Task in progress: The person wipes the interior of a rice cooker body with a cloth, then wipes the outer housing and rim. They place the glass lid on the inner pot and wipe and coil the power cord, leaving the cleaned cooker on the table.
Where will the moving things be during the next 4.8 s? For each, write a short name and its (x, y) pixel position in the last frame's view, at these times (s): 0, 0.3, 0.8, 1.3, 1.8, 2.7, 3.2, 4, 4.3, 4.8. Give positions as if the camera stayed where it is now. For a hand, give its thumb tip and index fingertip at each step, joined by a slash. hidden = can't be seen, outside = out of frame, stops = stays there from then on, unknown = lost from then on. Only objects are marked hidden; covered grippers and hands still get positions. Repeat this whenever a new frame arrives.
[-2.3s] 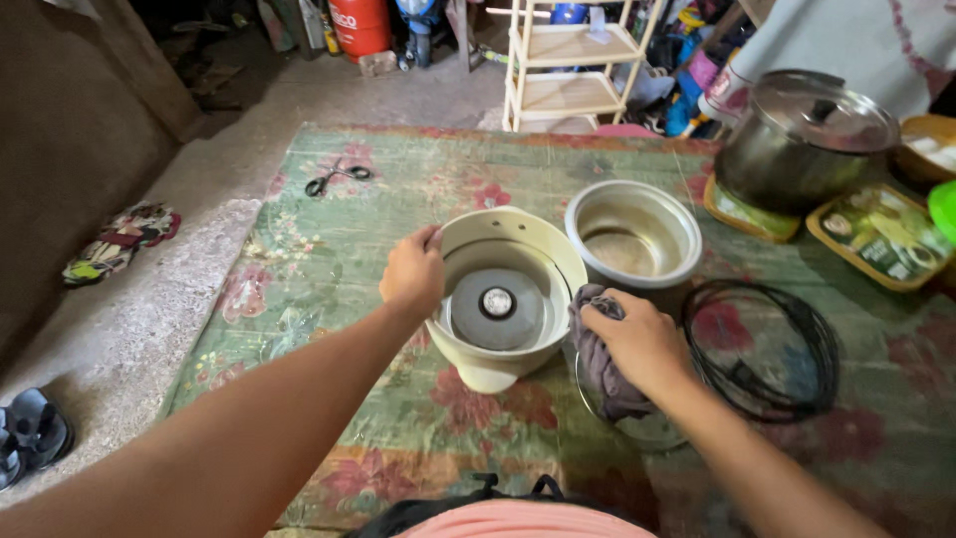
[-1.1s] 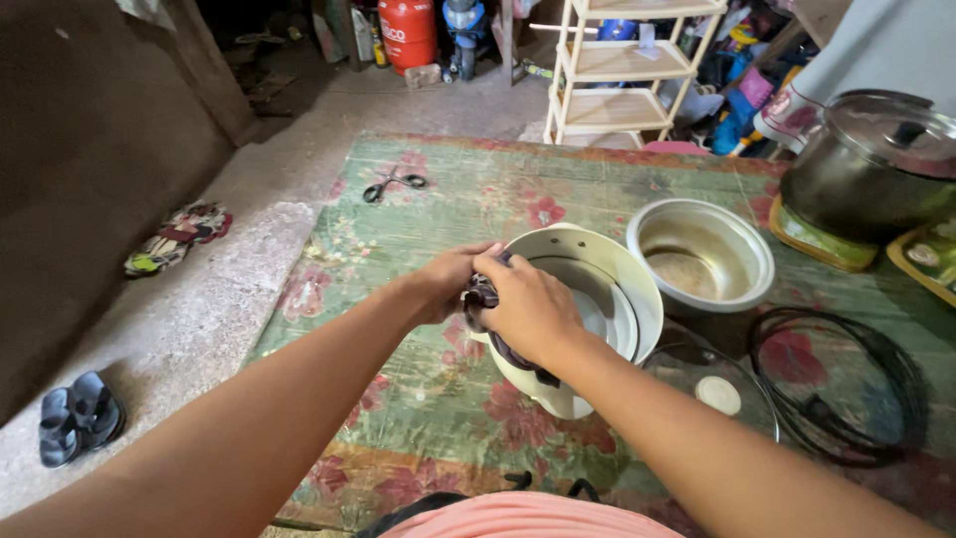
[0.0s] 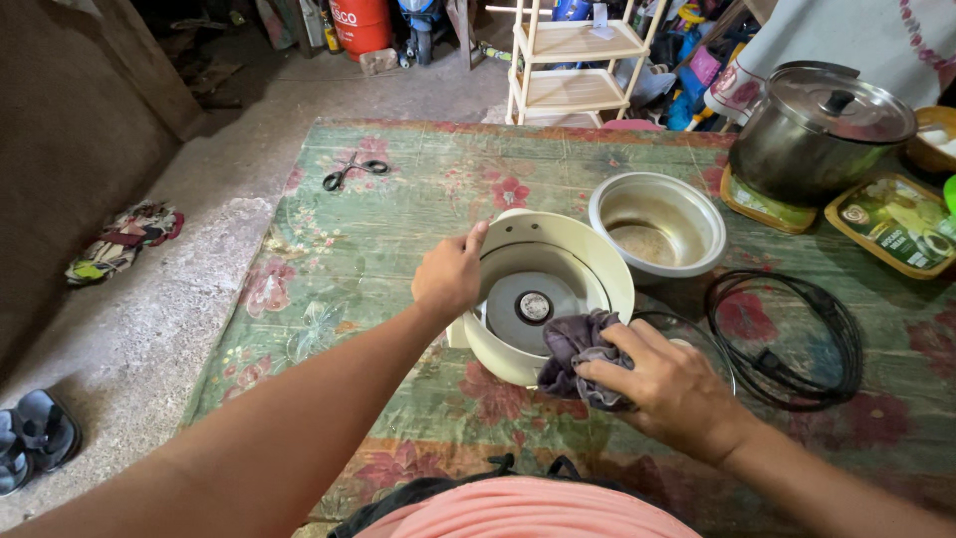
cream rice cooker body: (541, 296) (538, 298) (523, 298) (522, 289) (537, 292) (537, 291) (532, 291) (525, 291) (533, 286) (547, 285)
purple-grey cloth: (583, 359) (693, 357) (597, 355) (608, 257) (505, 201) (585, 234) (629, 345) (692, 335) (561, 336) (485, 317)
left hand: (483, 225)/(480, 245) (475, 227)/(471, 247) (453, 236)/(453, 254) (446, 238)/(450, 253) (458, 233)/(461, 246) (469, 230)/(462, 245) (469, 228)/(460, 247) (435, 252)/(446, 269) (441, 302)/(450, 292) (439, 307)/(453, 296)
right hand: (622, 401)/(581, 363) (665, 351)/(686, 335) (616, 306)/(626, 305) (591, 245)/(612, 220) (501, 220)/(491, 198) (562, 220)/(570, 191) (611, 295)/(633, 288) (651, 316)/(647, 296) (558, 364)/(550, 333) (469, 318)/(470, 288)

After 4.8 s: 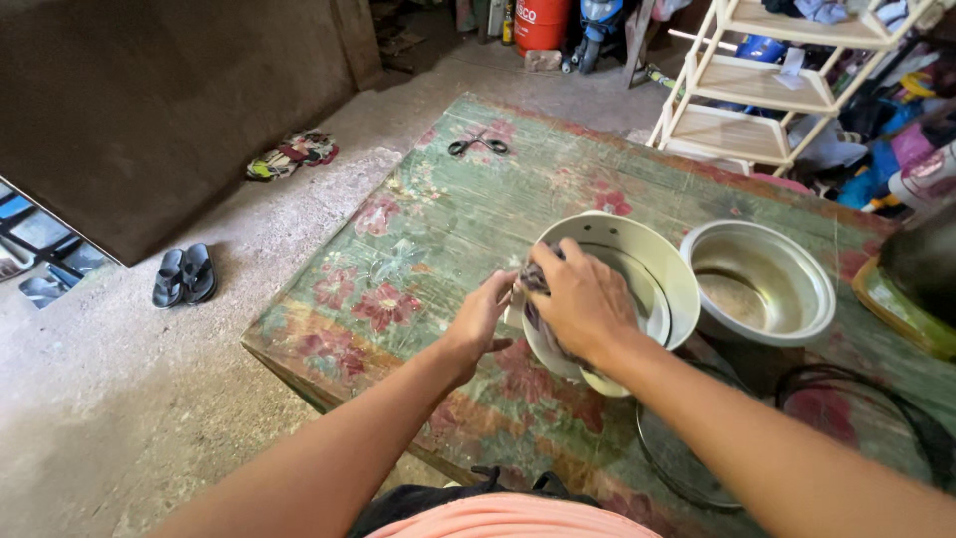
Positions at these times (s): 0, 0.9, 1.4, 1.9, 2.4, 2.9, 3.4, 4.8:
cream rice cooker body: (615, 296) (613, 309) (612, 308) (610, 310) (605, 306) (585, 300) stops
purple-grey cloth: (541, 296) (595, 241) (665, 258) (697, 349) (668, 410) (658, 366) (641, 347) (728, 376)
left hand: (507, 277)/(524, 275) (531, 287)/(535, 265) (522, 281)/(533, 266) (528, 284)/(539, 271) (526, 302)/(528, 279) (520, 264)/(501, 258) (521, 232)/(526, 237) (529, 238)/(534, 241)
right hand: (526, 291)/(537, 266) (564, 212)/(573, 205) (648, 241)/(674, 224) (710, 314)/(742, 310) (692, 368)/(702, 369) (652, 336)/(677, 321) (609, 355)/(625, 341) (735, 337)/(758, 326)

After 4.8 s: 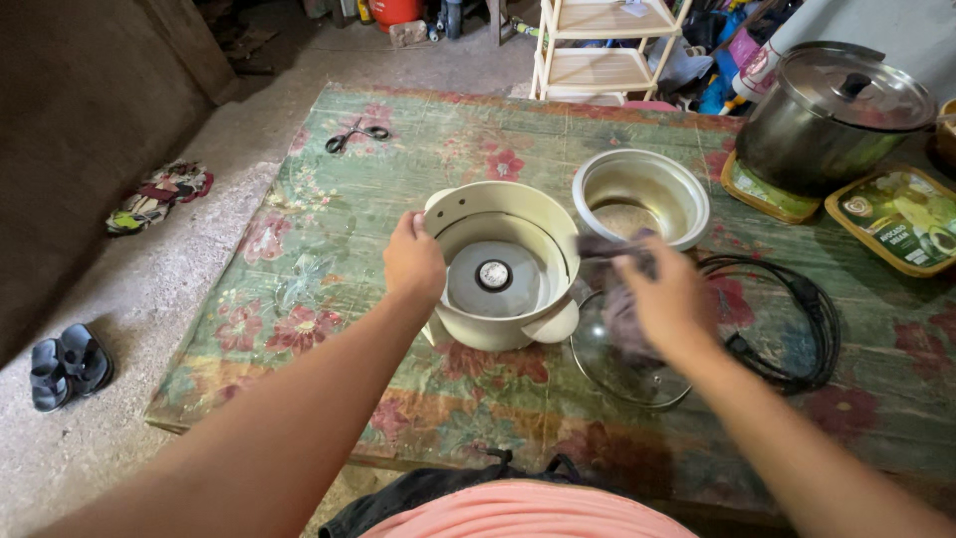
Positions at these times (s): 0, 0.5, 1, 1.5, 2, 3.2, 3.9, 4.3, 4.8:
cream rice cooker body: (496, 266) (504, 284) (501, 295) stops
purple-grey cloth: (624, 296) (803, 279) (760, 271) (780, 235) (681, 259) (717, 362) (679, 355) (721, 239) (550, 234)
metal inner pot: (641, 202) (641, 202) (670, 212) (681, 161) (545, 200) (496, 253) stops
glass lid with cream knob: (630, 353) (630, 353) (630, 353) (630, 353) (630, 353) (630, 353) (624, 341) (653, 186) (491, 238)
left hand: (416, 220)/(424, 221) (466, 196)/(467, 173) (626, 188)/(609, 195) (600, 140)/(608, 148) (441, 176)/(450, 188) (417, 254)/(390, 228) (414, 266)/(408, 258) (408, 261)/(419, 259) (399, 254)/(410, 263)
right hand: (620, 260)/(638, 244) (802, 250)/(798, 238) (732, 221)/(745, 238) (758, 182)/(754, 189) (631, 211)/(633, 212) (663, 332)/(685, 302) (636, 343)/(663, 302) (676, 199)/(712, 187) (495, 252)/(496, 177)

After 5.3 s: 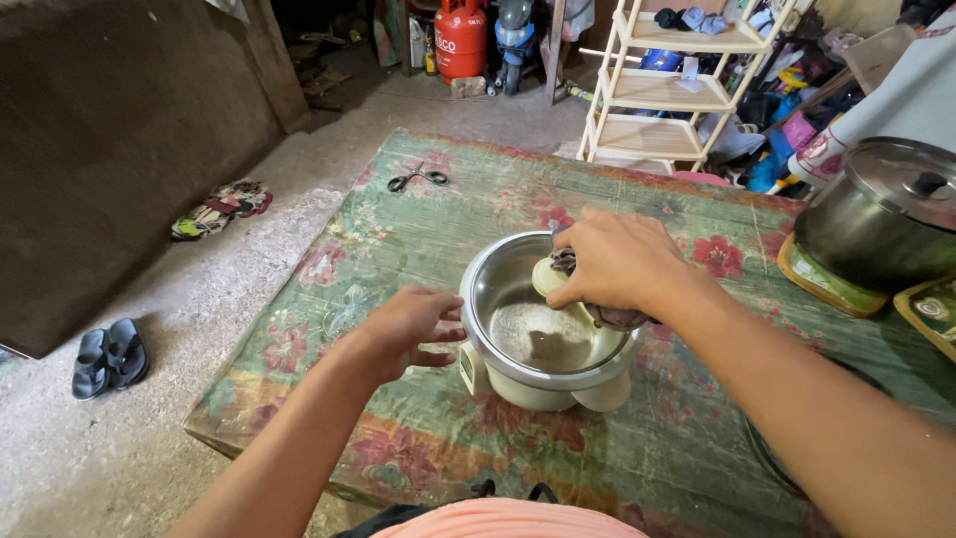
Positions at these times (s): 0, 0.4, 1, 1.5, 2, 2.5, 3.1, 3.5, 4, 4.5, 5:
cream rice cooker body: (548, 351) (548, 351) (548, 351) (548, 351) (548, 351) (548, 351) (537, 359) (537, 361) (927, 459) stops
purple-grey cloth: (605, 302) (646, 293) (636, 328) (667, 408) (627, 469) (468, 450) (451, 375) (473, 407) (524, 484) (834, 534) outside
metal inner pot: (548, 312) (548, 312) (548, 312) (548, 312) (548, 312) (548, 312) (542, 322) (543, 324) outside stops
glass lid with cream knob: (550, 302) (558, 301) (553, 304) (552, 303) (546, 305) (557, 307) (549, 309) (549, 311) outside stops
black power cord: (799, 441) (799, 441) (799, 441) (799, 441) (799, 441) (799, 441) (799, 441) (799, 441) (799, 441) (799, 441) (704, 382)
left hand: (458, 301)/(465, 312) (481, 305)/(459, 272) (565, 348)/(596, 272) (560, 347)/(592, 271) (556, 348)/(587, 272) (477, 376)/(489, 383) (459, 340)/(461, 330) (476, 363)/(488, 375) (550, 417)/(557, 439) (755, 425)/(744, 437) (696, 477)/(706, 435)
right hand: (554, 309)/(559, 248) (581, 270)/(588, 251) (624, 306)/(648, 290) (704, 364)/(702, 363) (668, 427)/(654, 431) (508, 407)/(480, 405) (616, 391)/(604, 391) (623, 396)/(607, 399) (617, 403)/(609, 411) (843, 519)/(802, 455) outside/(948, 455)

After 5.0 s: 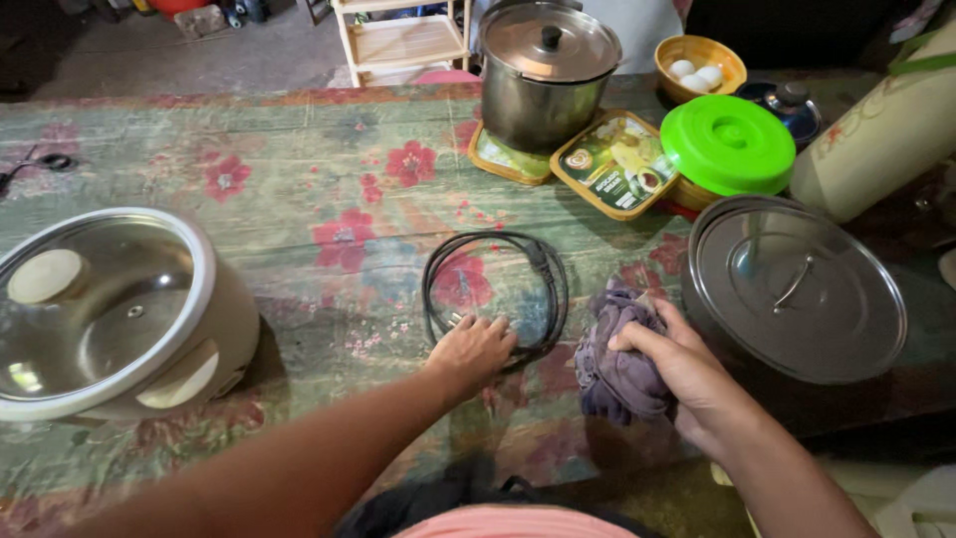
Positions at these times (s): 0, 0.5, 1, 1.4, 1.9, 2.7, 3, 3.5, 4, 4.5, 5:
purple-grey cloth: (621, 359) (644, 312) (638, 283) (628, 254) (601, 222) (628, 252) (639, 267) (650, 269) (683, 283) (627, 271) (682, 297)
black power cord: (494, 296) (546, 267) (627, 227) (592, 267) (575, 334) (545, 325) (551, 324) (570, 318) (564, 324) (558, 328) (570, 337)
left hand: (496, 380)/(504, 342) (552, 299)/(539, 293) (600, 275)/(609, 258) (605, 247)/(598, 249) (584, 255)/(593, 266) (578, 235)/(574, 268) (577, 233)/(566, 271) (570, 258)/(563, 286) (581, 214)/(565, 253) (585, 241)/(582, 250) (544, 225)/(517, 263)
right hand: (616, 341)/(618, 310) (642, 297)/(655, 270) (620, 232)/(626, 231) (640, 196)/(624, 206) (608, 217)/(613, 201) (598, 272)/(603, 211) (619, 277)/(617, 232) (633, 278)/(634, 231) (648, 289)/(642, 255) (595, 257)/(600, 219) (633, 296)/(627, 250)

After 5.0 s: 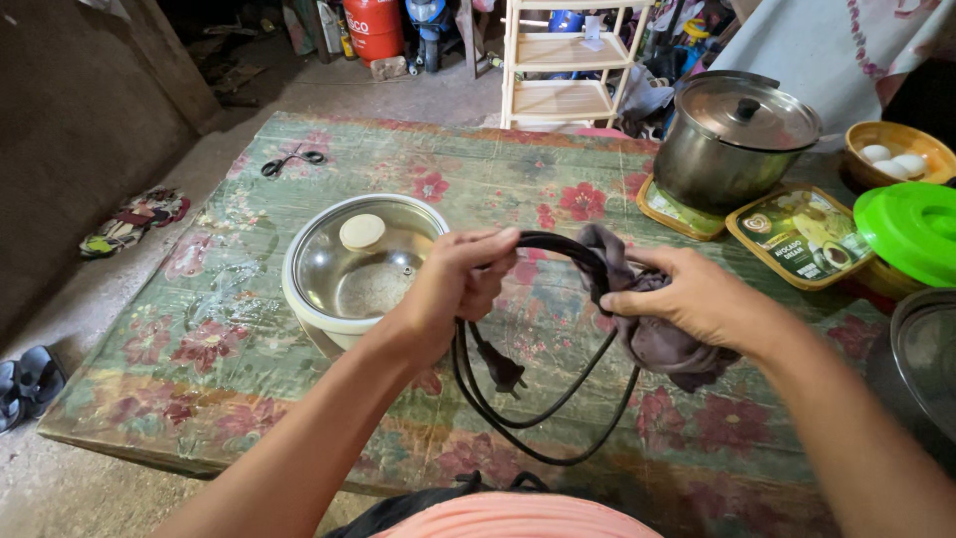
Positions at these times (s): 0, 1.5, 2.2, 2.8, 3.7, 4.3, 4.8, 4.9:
purple-grey cloth: (657, 311) (675, 318) (649, 313) (680, 383) (646, 290) (687, 306) (656, 283) (673, 290)
black power cord: (542, 347) (534, 316) (533, 328) (550, 306) (529, 338) (577, 328) (562, 327) (561, 315)
left hand: (515, 234)/(487, 270) (565, 236)/(538, 279) (555, 217)/(544, 265) (450, 181)/(474, 217) (598, 258)/(576, 290) (586, 347)/(554, 342) (609, 289)/(553, 304) (598, 248)/(546, 282)
right hand: (607, 308)/(607, 263) (621, 326)/(638, 299) (611, 284)/(606, 280) (639, 338)/(636, 357) (615, 322)/(602, 271) (629, 328)/(647, 301) (630, 293)/(622, 252) (632, 299)/(647, 282)

